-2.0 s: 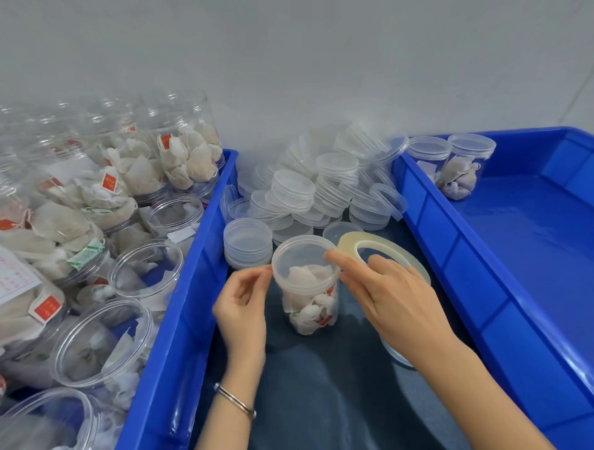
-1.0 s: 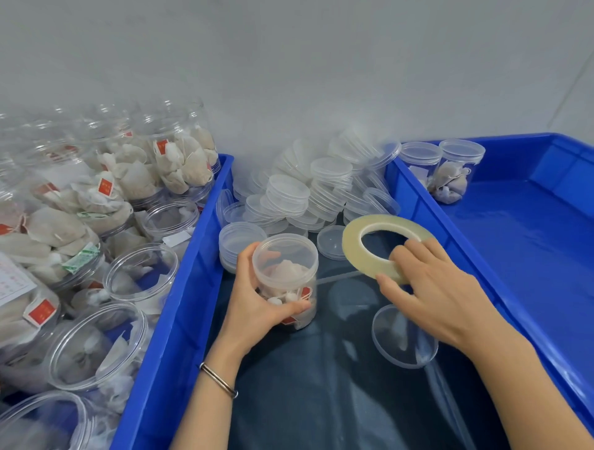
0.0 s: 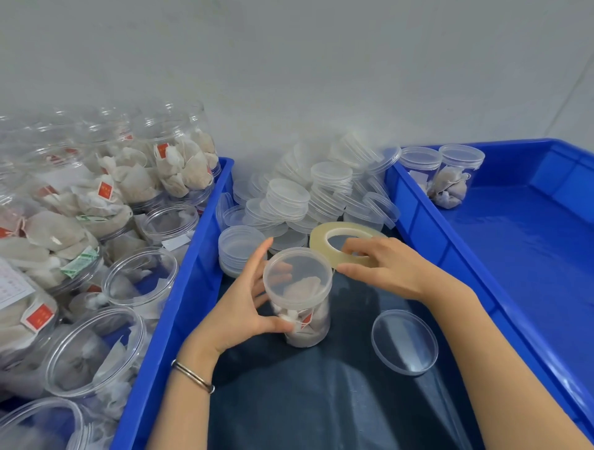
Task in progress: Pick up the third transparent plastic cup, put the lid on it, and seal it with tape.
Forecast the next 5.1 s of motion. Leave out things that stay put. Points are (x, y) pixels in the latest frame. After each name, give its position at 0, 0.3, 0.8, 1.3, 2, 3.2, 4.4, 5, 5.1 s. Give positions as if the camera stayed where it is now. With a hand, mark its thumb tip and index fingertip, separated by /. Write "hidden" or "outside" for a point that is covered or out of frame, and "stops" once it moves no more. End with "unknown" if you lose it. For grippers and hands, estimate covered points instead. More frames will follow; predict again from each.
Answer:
clear plastic cup of tea bags: (301, 298) (300, 297) (280, 296) (298, 300) (296, 281) (297, 267) (294, 253) (493, 160) (476, 196)
roll of clear yellowish tape: (350, 246) (360, 249) (374, 234) (345, 234) (345, 227) (354, 224) (351, 257) (377, 259) (377, 259)
left hand: (296, 330)/(282, 251) (348, 328)/(288, 261) (298, 310)/(263, 263) (306, 317)/(294, 260) (343, 261)/(290, 225) (330, 238)/(311, 218) (321, 224)/(308, 207) (470, 187)/(445, 155) (460, 224)/(446, 194)
right hand: (336, 261)/(349, 268) (335, 265)/(355, 274) (374, 271)/(388, 267) (336, 251)/(353, 252) (332, 246)/(347, 251) (333, 237)/(350, 245) (313, 275)/(330, 228) (463, 161)/(532, 133) (458, 184)/(519, 168)

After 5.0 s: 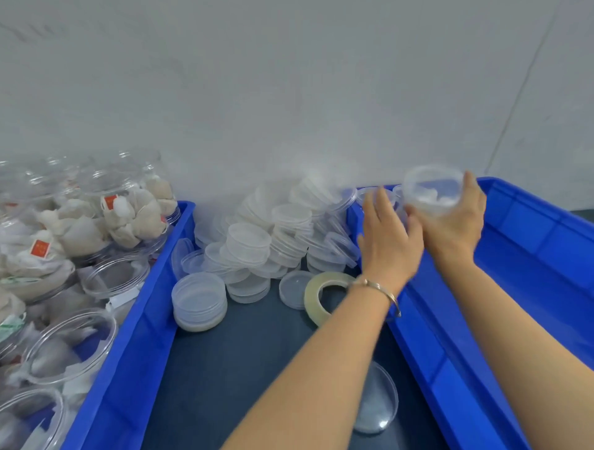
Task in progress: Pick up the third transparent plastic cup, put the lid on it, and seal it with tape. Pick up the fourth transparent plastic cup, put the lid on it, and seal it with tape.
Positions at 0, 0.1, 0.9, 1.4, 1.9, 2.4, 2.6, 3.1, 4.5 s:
clear plastic cup of tea bags: (432, 206) (424, 236) (387, 233) stops
clear plastic cup of tea bags: (5, 311) (5, 311) (5, 311) (5, 311) (5, 311) outside outside (196, 261) (289, 348)
left hand: (414, 232)/(390, 202) (411, 266)/(397, 236) (209, 224)/(213, 205) (111, 311)/(105, 286) (25, 281)/outside outside outside (182, 243)/(173, 242) (308, 372)/(260, 306)
right hand: (408, 206)/(464, 180) (407, 225)/(460, 209) (338, 191)/(358, 153) (129, 290)/(120, 248) (37, 292)/(35, 222) (26, 318)/(29, 249) (16, 329)/(35, 256) (163, 315)/(194, 266) (274, 296)/(271, 246)

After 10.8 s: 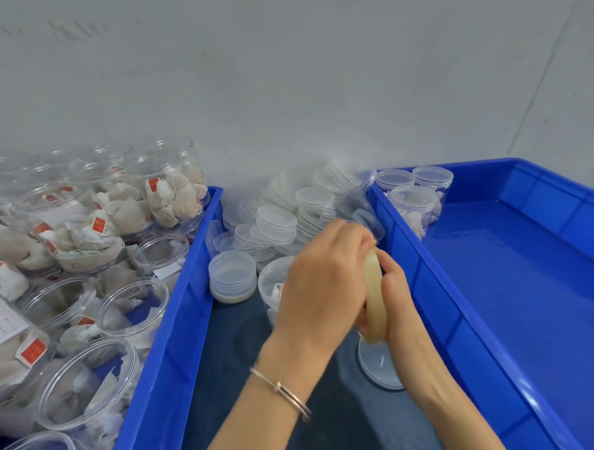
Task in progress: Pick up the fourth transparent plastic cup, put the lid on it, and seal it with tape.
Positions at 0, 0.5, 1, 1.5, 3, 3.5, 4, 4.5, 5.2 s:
clear plastic cup of tea bags: (286, 297) (286, 297) (286, 297) (285, 302) (283, 296) (277, 293) (289, 313) (289, 312) (278, 305)
roll of clear yellowish tape: (373, 295) (385, 259) (384, 286) (378, 281) (363, 288) (373, 281) (342, 261) (347, 264) (360, 257)
round translucent plastic lid: (283, 280) (283, 280) (283, 280) (284, 282) (280, 279) (274, 271) (286, 290) (286, 292) (271, 283)
left hand: (358, 232)/(361, 242) (303, 232)/(319, 253) (271, 319)/(271, 312) (268, 317)/(268, 310) (332, 319)/(265, 274) (305, 309)/(265, 266) (310, 348)/(286, 285) (301, 346)/(268, 272) (302, 313)/(265, 268)
right hand: (363, 281)/(354, 249) (374, 270)/(368, 217) (337, 300)/(323, 270) (330, 293)/(320, 270) (315, 290)/(310, 275) (349, 303)/(368, 307) (331, 278)/(345, 281) (331, 287)/(330, 275) (344, 277)/(372, 280)

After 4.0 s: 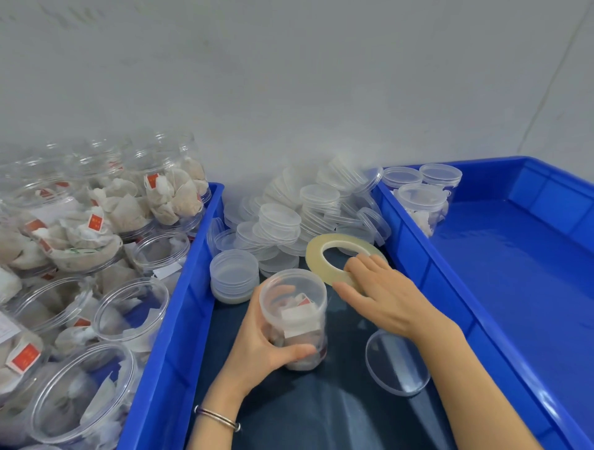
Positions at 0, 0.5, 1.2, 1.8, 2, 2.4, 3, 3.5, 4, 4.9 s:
clear plastic cup of tea bags: (297, 319) (297, 318) (286, 311) (299, 313) (297, 313) (299, 313) (295, 305) (296, 296) stops
roll of clear yellowish tape: (346, 261) (352, 264) (365, 257) (344, 252) (337, 255) (346, 261) (342, 254) (352, 258) (353, 259) (360, 259)
round translucent plastic lid: (293, 295) (293, 297) (278, 287) (296, 291) (296, 290) (297, 283) (294, 276) (294, 267) stops
left hand: (316, 354)/(291, 287) (307, 351)/(273, 274) (308, 318)/(270, 270) (310, 334)/(287, 267) (321, 328)/(294, 270) (326, 304)/(312, 259) (329, 278)/(316, 262) (327, 271)/(316, 247) stops
right hand: (338, 281)/(352, 284) (338, 290)/(337, 277) (353, 280)/(381, 283) (328, 270)/(347, 273) (323, 269)/(342, 272) (340, 275)/(354, 279) (334, 274)/(349, 276) (334, 268)/(350, 279) (333, 268)/(347, 278) (332, 272)/(353, 284)

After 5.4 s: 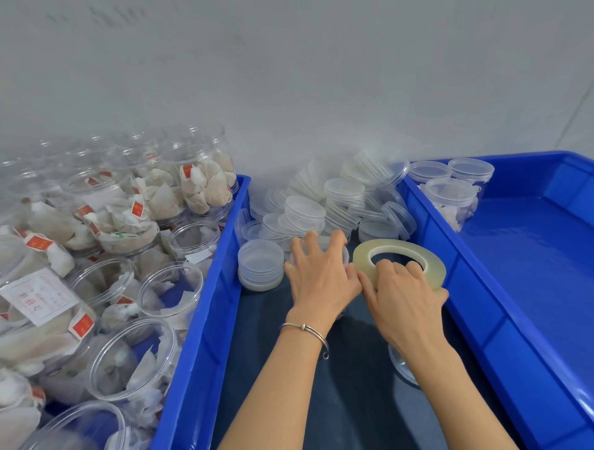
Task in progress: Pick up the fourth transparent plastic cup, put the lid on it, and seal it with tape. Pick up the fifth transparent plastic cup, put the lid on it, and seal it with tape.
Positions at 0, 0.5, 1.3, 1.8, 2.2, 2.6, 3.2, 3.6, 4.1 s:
clear plastic cup of tea bags: (320, 276) (311, 263) (553, 182) (501, 202) (443, 220) stops
clear plastic cup of tea bags: (114, 213) (114, 213) (114, 213) (114, 213) (114, 213) (114, 213) (124, 206) (185, 207) (322, 298)
roll of clear yellowish tape: (399, 266) (374, 276) (366, 283) stops
round translucent plastic lid: (319, 255) (308, 243) (558, 163) (506, 185) stops
left hand: (349, 265)/(342, 242) (336, 249)/(325, 227) (509, 259)/(485, 211) unknown
right hand: (364, 264)/(383, 284) (347, 285)/(363, 291) (505, 188)/(568, 191) (474, 228)/(507, 216) (464, 163)/(483, 131) (238, 240)/(230, 219) (186, 253)/(190, 220) (173, 240)/(216, 187) (301, 339)/(324, 277)

